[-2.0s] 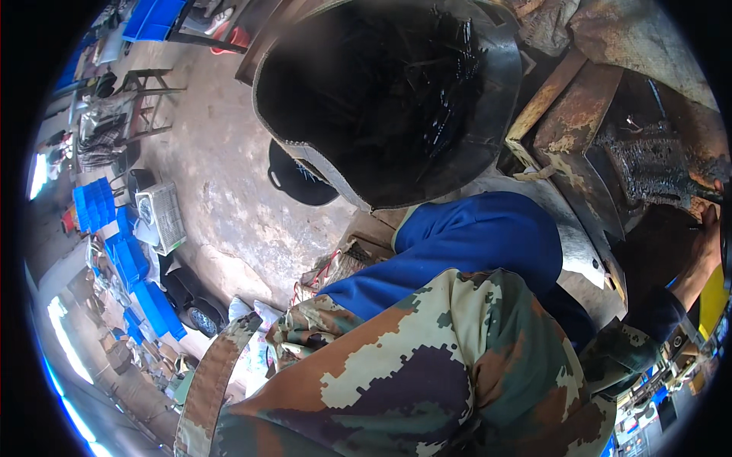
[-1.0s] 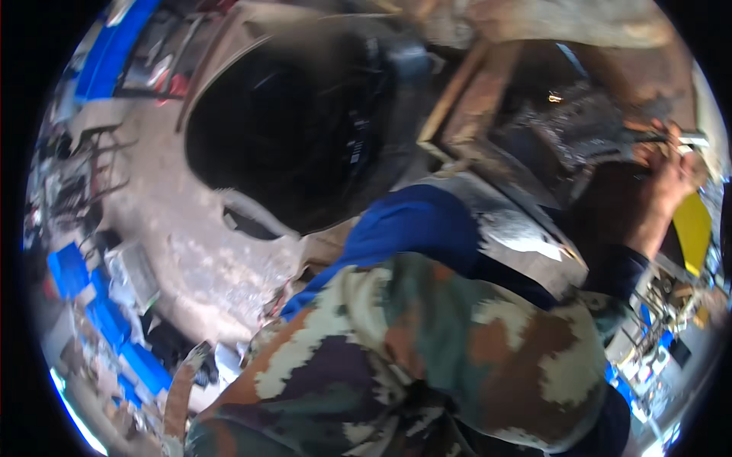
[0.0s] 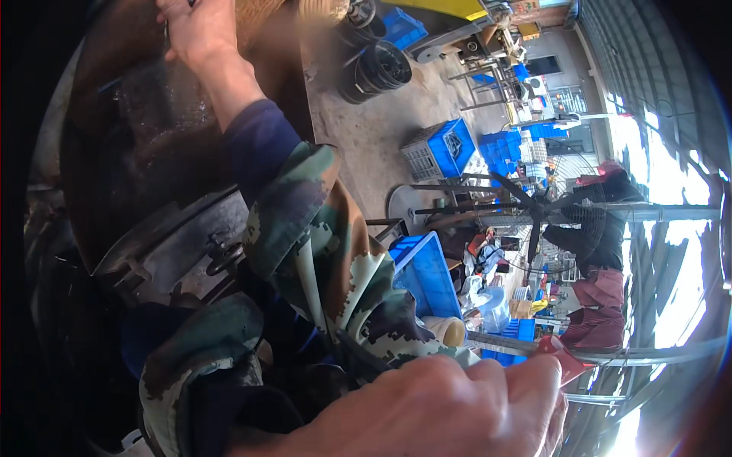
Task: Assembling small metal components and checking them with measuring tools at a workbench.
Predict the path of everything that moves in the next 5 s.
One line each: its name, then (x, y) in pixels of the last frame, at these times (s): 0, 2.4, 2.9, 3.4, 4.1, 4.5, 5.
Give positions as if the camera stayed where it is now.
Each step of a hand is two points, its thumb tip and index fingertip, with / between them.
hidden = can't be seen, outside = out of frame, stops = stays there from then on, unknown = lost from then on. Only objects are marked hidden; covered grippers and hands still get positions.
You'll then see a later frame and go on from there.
grinder fixture lever with metal-tipped handle: hidden hidden hidden hidden (301, 139) (268, 117) (249, 109)
left hand: (517, 402)/(493, 409) (92, 136)/(96, 135) unknown
right hand: outside (213, 262)/(192, 247) (198, 214)/(188, 200) (241, 70)/(229, 67) (325, 128)/(296, 119) (262, 131)/(264, 110) (249, 126)/(242, 114)

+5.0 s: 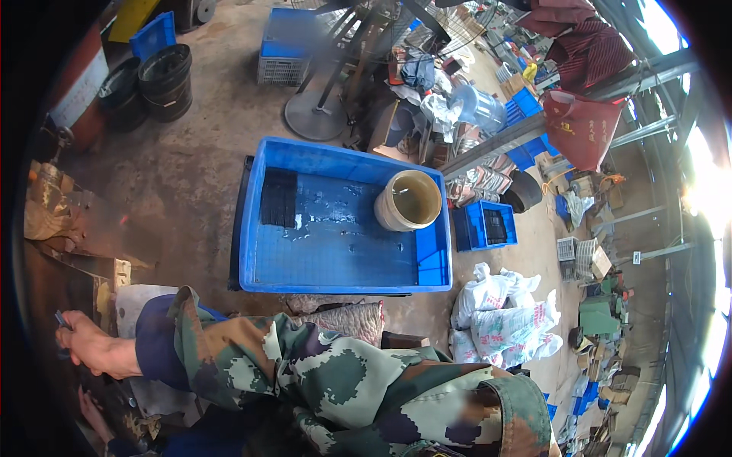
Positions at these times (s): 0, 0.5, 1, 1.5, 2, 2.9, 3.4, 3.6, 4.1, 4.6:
grinder fixture lever with metal-tipped handle: (63, 330) (60, 339) (68, 326) (96, 360) (126, 386) (125, 389) (82, 381) hidden hidden hidden
steel plier half with bright ground tip: hidden hidden hidden hidden hidden (136, 390) (77, 369) hidden hidden hidden
left hand: (84, 390)/(79, 381) (82, 382)/(78, 371) (78, 375)/(76, 362) (78, 377)/(72, 359) (79, 374)/(75, 359) (87, 382)/(87, 378) unknown
right hand: (67, 339)/(68, 328) (63, 332)/(64, 334) (67, 324)/(68, 323) (111, 385)/(107, 380) (139, 391)/(132, 393) (144, 392)/(128, 393) (86, 389)/(76, 378) unknown

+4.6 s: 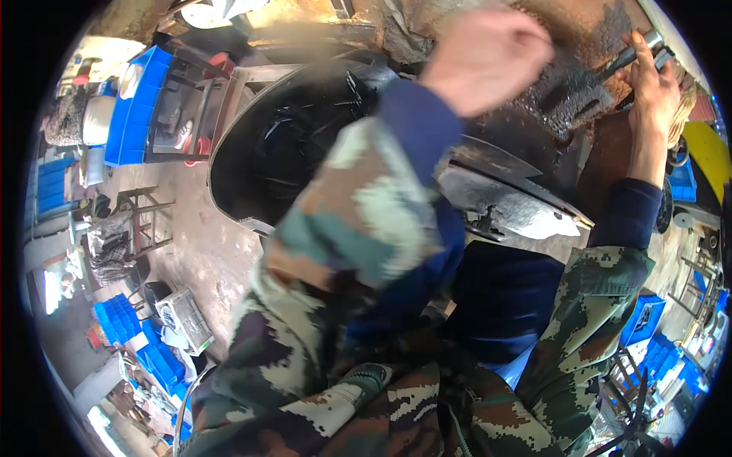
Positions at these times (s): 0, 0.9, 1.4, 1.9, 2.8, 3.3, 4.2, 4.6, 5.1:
grinder fixture lever with metal-tipped handle: (624, 56) (609, 64) (615, 59) (618, 58) (643, 35) (625, 13) (627, 44) (617, 51) (619, 55)
steel plier half with bright ground tip: (658, 62) (622, 93) (623, 91) (624, 93) hidden hidden (637, 47) (638, 56) (639, 63)
dark steel plier half: hidden hidden hidden hidden (396, 25) hidden (609, 59) (572, 32) (531, 4)
left hand: (530, 52)/(529, 51) (290, 103)/(295, 98) (290, 141)/(290, 126) (282, 152)/(283, 141) (349, 59)/(356, 72) outside (592, 70)/(577, 84) (563, 44)/(574, 48) (535, 15)/(540, 26)
right hand: (631, 34)/(629, 36) (633, 29)/(631, 26) (633, 30)/(631, 28) (636, 29)/(635, 28) (610, 15)/(608, 17) (601, 15)/(612, 16) (619, 24)/(619, 20) (626, 27)/(623, 26) (630, 28)/(626, 34)

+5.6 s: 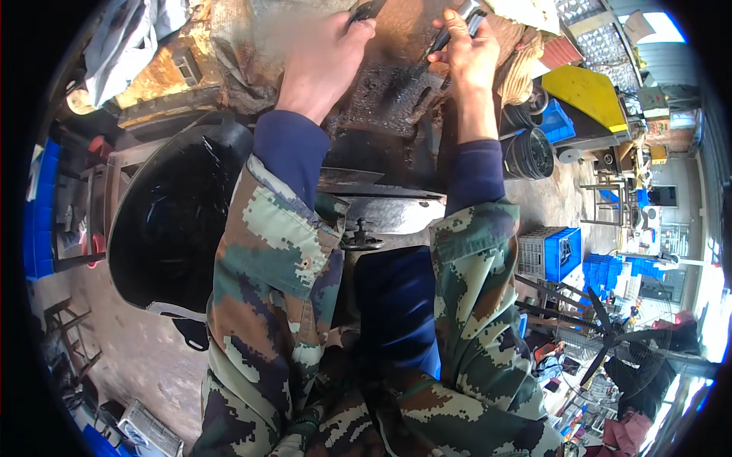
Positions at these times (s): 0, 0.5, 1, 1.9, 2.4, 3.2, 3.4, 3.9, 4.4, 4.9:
grinder fixture lever with metal-tipped handle: (452, 29) (464, 135) (413, 239) (418, 244) (418, 244) (418, 244) (418, 244) (418, 245) (463, 153) (451, 33)
steel plier half with bright ground tip: (470, 31) (482, 137) (415, 245) (456, 142) (466, 158) (470, 177) (477, 198) (413, 242) (485, 150) (475, 43)
steel plier half with gray tip: hidden hidden hidden (435, 116) (439, 144) (447, 163) (469, 176) hidden hidden hidden
dark steel plier half: (364, 13) (378, 19) (364, 99) (363, 92) (362, 88) (376, 112) hidden hidden hidden hidden
dark steel plier half: hidden hidden hidden hidden hidden hidden (358, 88) (336, 83) (367, 64) (414, 42)
left hand: (366, 24)/(360, 40) (366, 44)/(355, 44) (355, 108)/(345, 97) (416, 115)/(414, 125) (348, 100)/(349, 112) (352, 111)/(355, 104) (355, 96)/(353, 92) (325, 91)/(318, 88) (385, 57)/(371, 62) (407, 62)/(401, 66)
right hand: (449, 11)/(448, 19) (442, 141)/(445, 122) (418, 245)/(399, 234) (450, 117)/(445, 111) (457, 135)/(449, 129) (470, 147)/(459, 146) (492, 162)/(481, 161) (416, 244)/(400, 221) (444, 137)/(450, 122) (445, 32)/(446, 36)

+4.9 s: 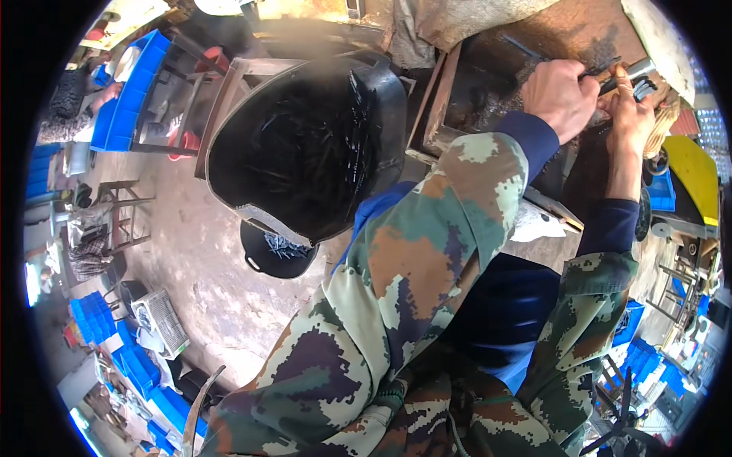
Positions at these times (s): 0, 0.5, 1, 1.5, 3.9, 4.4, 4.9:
grinder fixture lever with metal-tipped handle: (627, 74) (626, 72) (622, 76) (611, 82) hidden hidden hidden
steel plier half with bright ground tip: (639, 91) (641, 88) (635, 89) (606, 115) hidden hidden hidden
dark steel plier half: (599, 69) (597, 78) (474, 27) hidden hidden (264, 326) (286, 328)
left hand: (591, 84)/(582, 84) (593, 89)/(584, 98) (476, 37)/(468, 43) (366, 98)/(354, 89) (316, 381)/(297, 352) (272, 348)/(269, 336) (305, 354)/(284, 330)

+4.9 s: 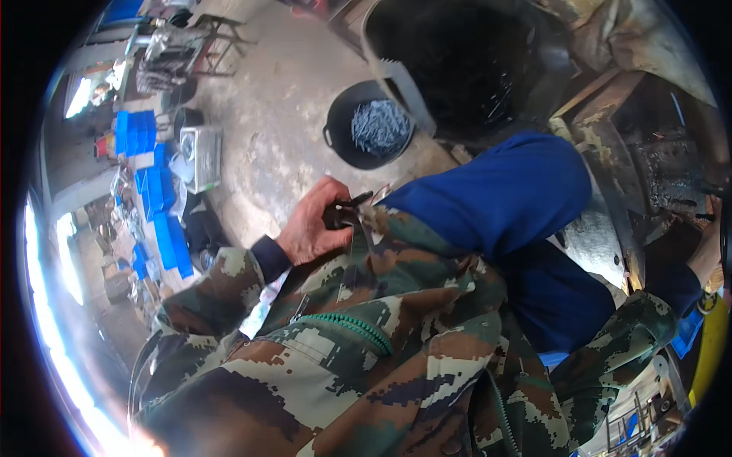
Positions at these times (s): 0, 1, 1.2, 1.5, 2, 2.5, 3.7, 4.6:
left hand: (355, 239)/(349, 205) (381, 270)/(398, 238) (383, 259)/(394, 229) (379, 268)/(393, 241) (397, 299)/(424, 280) (396, 280)/(411, 269) (415, 299)/(427, 286) (409, 310)/(439, 288)

